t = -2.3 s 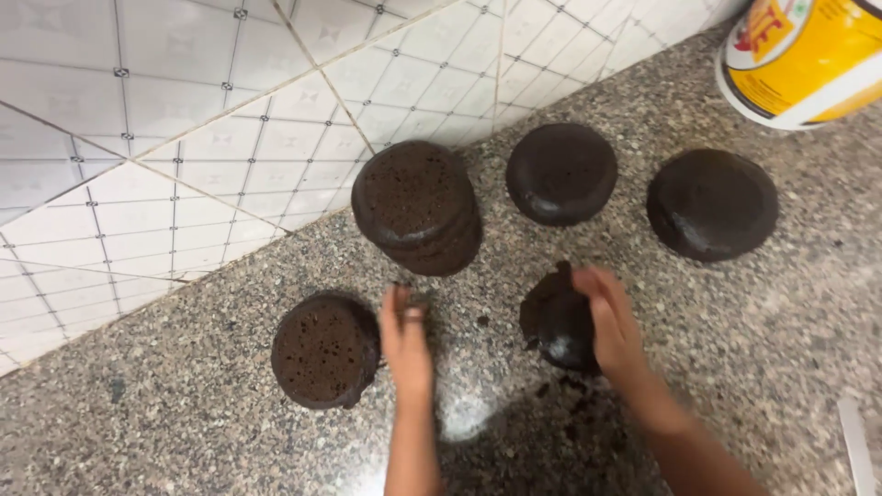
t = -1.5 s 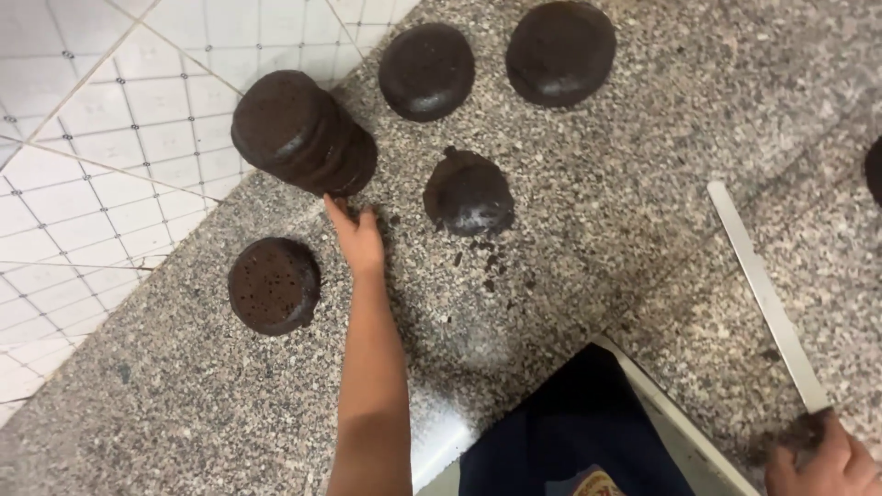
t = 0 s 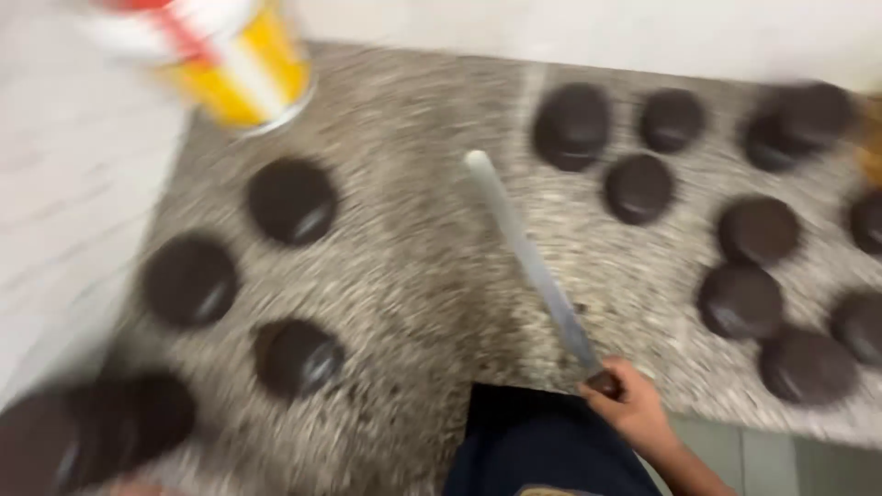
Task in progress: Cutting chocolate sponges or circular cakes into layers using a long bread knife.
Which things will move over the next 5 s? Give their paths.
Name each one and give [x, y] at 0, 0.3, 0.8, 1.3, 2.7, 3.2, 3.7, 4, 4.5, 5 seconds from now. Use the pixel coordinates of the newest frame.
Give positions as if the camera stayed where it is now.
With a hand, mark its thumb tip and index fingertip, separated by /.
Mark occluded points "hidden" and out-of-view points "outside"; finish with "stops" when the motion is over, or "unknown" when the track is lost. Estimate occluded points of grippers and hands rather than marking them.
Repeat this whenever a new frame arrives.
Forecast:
long bread knife: [554, 300] [588, 317] [717, 365] [695, 353] [694, 361] [642, 376] [696, 326] [714, 325] [705, 328] [682, 322]
small domed chocolate cake: [576, 116] [576, 116] [576, 116] [538, 84] [533, 99] stops
round chocolate sponge cake: [565, 143] [565, 143] [565, 143] [565, 143] [515, 165] [507, 171] [582, 299] [585, 293] [579, 271] [578, 275]
left hand: [233, 420]/[181, 422] [351, 330]/[309, 310] [563, 167]/[533, 121] [538, 105]/[500, 63] [534, 186]/[512, 118] [534, 188]/[506, 120] [529, 252]/[511, 236] [589, 357]/[625, 295] [593, 337]/[592, 263] [577, 326]/[595, 251]
right hand: [586, 389]/[597, 370] [601, 403]/[611, 401] [699, 429]/[702, 419] [680, 428]/[691, 417] [646, 413]/[652, 415] [635, 434]/[639, 439] [654, 401]/[645, 372] [662, 389]/[646, 382] [654, 365]/[653, 330] [641, 364]/[639, 332]

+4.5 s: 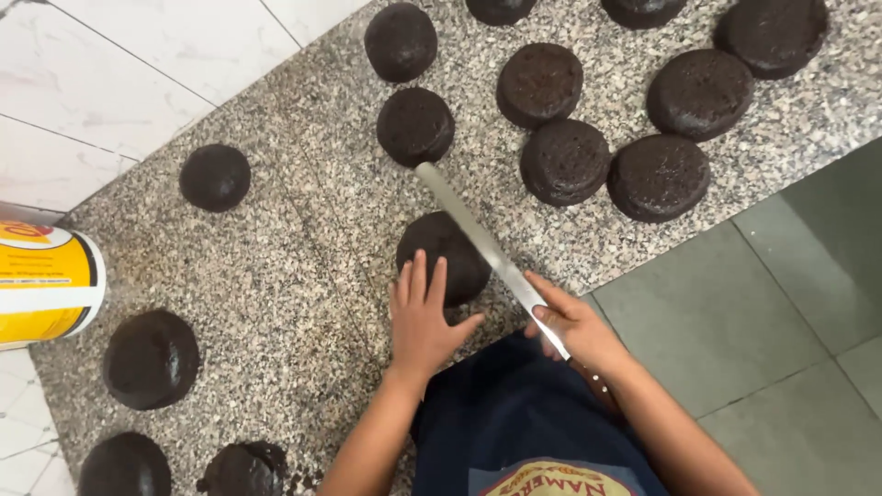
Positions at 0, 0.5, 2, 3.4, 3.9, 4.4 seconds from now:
long bread knife: [517, 282] [501, 286] [503, 293] [497, 278] [488, 302] [518, 345]
round chocolate sponge cake: [444, 259] [448, 262] [436, 280] [418, 266] [419, 263] [439, 282]
left hand: [480, 315]/[436, 255] [463, 313]/[435, 241] [482, 338]/[412, 282] [459, 320]/[397, 266] [445, 307]/[392, 250] [484, 312]/[409, 283]
right hand: [535, 313]/[526, 278] [530, 316]/[520, 284] [535, 327]/[519, 296] [521, 304]/[503, 275] [522, 333]/[504, 302] [556, 379]/[541, 346]

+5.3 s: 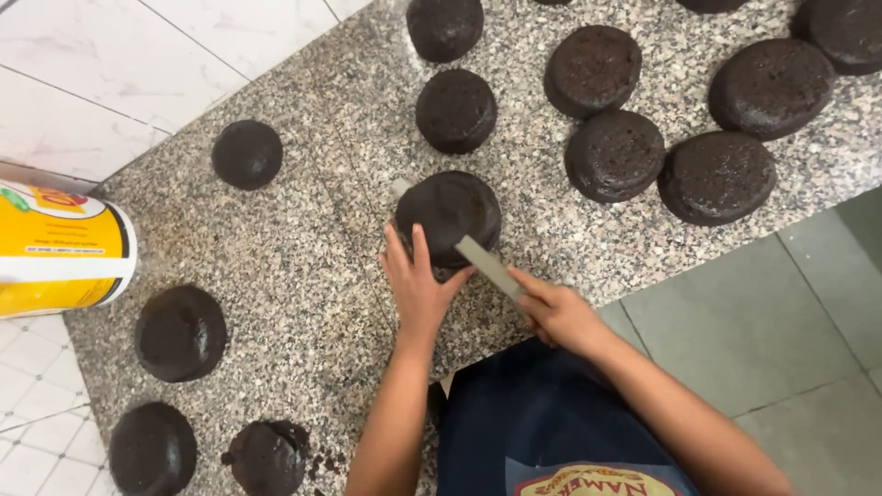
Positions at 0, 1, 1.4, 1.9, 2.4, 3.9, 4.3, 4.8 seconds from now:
long bread knife: [496, 271] [490, 288] [555, 278] [534, 283] [528, 279] [568, 304] [540, 282] [542, 263]
round chocolate sponge cake: [448, 219] [444, 224] [444, 213] [453, 275] [450, 280] [476, 273] [473, 271] [460, 256]
thin chocolate cake dome trimming: [444, 215] [245, 422] [283, 391] stops
left hand: [471, 270]/[414, 226] [242, 394]/[211, 395] [469, 189]/[448, 159] [472, 314]/[442, 258] [475, 331]/[460, 268] [497, 325]/[491, 262] [499, 310]/[485, 254] [496, 313]/[471, 249]
right hand: [524, 302]/[511, 270] [535, 346]/[523, 306] [577, 325]/[566, 283] [557, 309]/[542, 276] [554, 312]/[541, 282] [594, 339]/[578, 304] [567, 313]/[553, 282] [567, 288]/[548, 259]

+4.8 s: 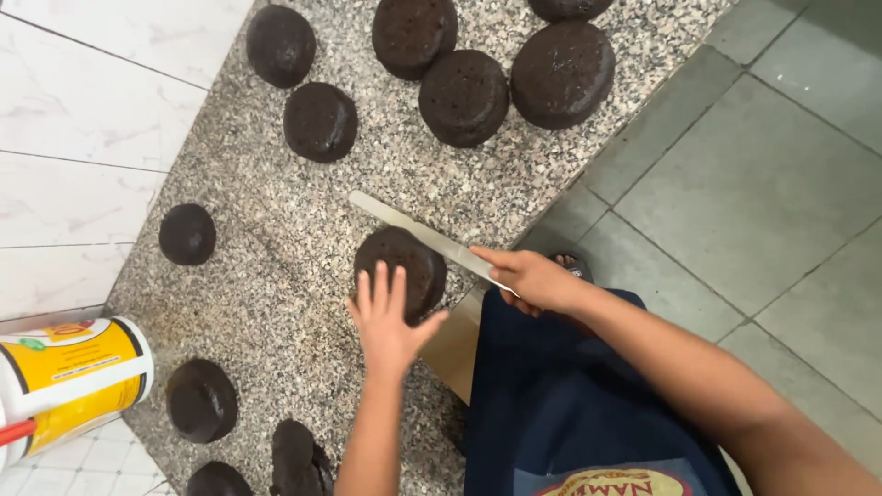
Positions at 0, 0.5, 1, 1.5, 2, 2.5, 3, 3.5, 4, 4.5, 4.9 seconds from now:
long bread knife: [466, 258] [461, 269] [481, 265] [504, 292] [490, 295] [488, 243] [457, 250] [503, 263] [508, 294] [435, 333] [424, 353]
round chocolate sponge cake: [400, 273] [397, 266] [394, 259] [384, 263] [379, 251] [395, 239] [385, 235] [399, 239] [391, 243] [384, 255] [384, 255]
left hand: [447, 316]/[400, 266] [436, 299]/[395, 257] [464, 308]/[400, 263] [420, 299]/[380, 254] [424, 278]/[369, 243] [431, 274]/[376, 228] [426, 273]/[369, 230] [470, 295]/[395, 261] [423, 272]/[353, 242] [379, 257]/[331, 246] [347, 255]/[344, 229]
right hand: [494, 273]/[473, 250] [492, 290]/[471, 265] [516, 292]/[494, 266] [537, 312]/[513, 287] [529, 319]/[507, 293] [519, 262]/[498, 238] [489, 271]/[467, 246] [535, 287]/[513, 261] [536, 315]/[516, 286] [474, 338]/[444, 316] [477, 365]/[439, 344]

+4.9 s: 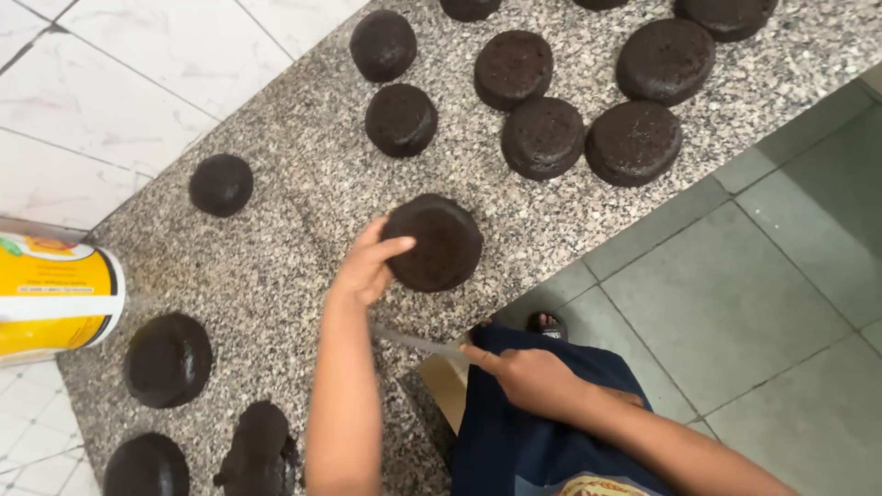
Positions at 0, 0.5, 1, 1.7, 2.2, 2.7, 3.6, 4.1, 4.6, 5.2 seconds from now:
long bread knife: [448, 351] [526, 304] [533, 267] [548, 287] [546, 299] [533, 262] [550, 268] [563, 302] [556, 312] [571, 289]
round chocolate sponge cake: [436, 251] [436, 251] [469, 261] [472, 260] [471, 263] [466, 257] [476, 246] [460, 255] stops
small chocolate sponge layer: [433, 241] [317, 192] stops
left hand: [404, 239]/[402, 217] [401, 210]/[386, 195] [455, 262]/[425, 237] [492, 310]/[471, 256] [494, 302]/[468, 253] [488, 306]/[465, 251] [524, 303]/[476, 247] [484, 298]/[462, 250] [496, 290]/[467, 245] [490, 296]/[467, 245]
right hand: [497, 375]/[465, 346] [561, 357]/[543, 315] [558, 305]/[548, 274] [579, 326]/[565, 292] [573, 330]/[556, 298] [563, 295]/[545, 266] [578, 305]/[561, 271] [594, 332]/[573, 301] [586, 341]/[566, 309] [606, 321]/[584, 288]

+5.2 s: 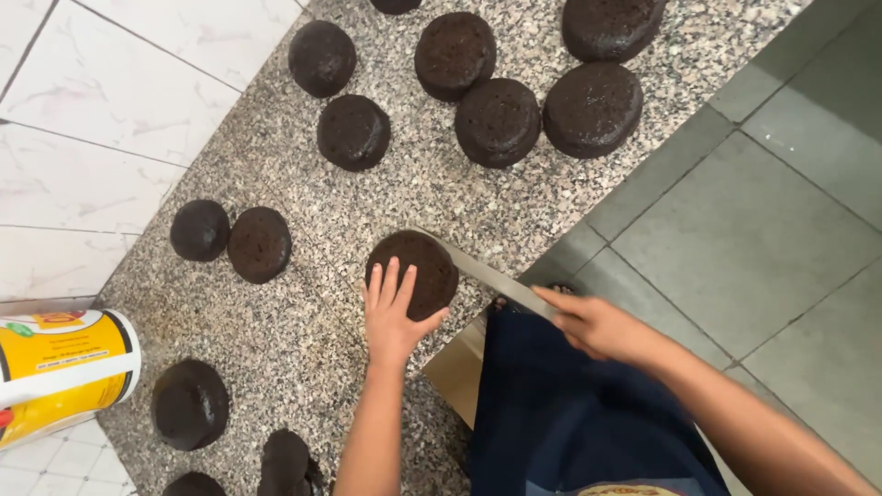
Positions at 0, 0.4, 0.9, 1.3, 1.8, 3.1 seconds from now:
long bread knife: [518, 292] [471, 278] [489, 269] [528, 314] [478, 315] [494, 257]
round chocolate sponge cake: [412, 274] [408, 270] [403, 269] [406, 277] [401, 273] [392, 267]
wide chocolate sponge layer: hidden hidden hidden hidden [400, 271] [263, 244]
left hand: [447, 311]/[412, 266] [444, 304]/[411, 264] [471, 311]/[417, 272] [442, 309]/[402, 270] [439, 300]/[394, 265] [261, 253]/[245, 251]
right hand: [556, 318]/[531, 288] [501, 301]/[480, 274] [522, 296]/[503, 266] [569, 339]/[545, 309] [506, 335]/[484, 305] [530, 297]/[520, 264]

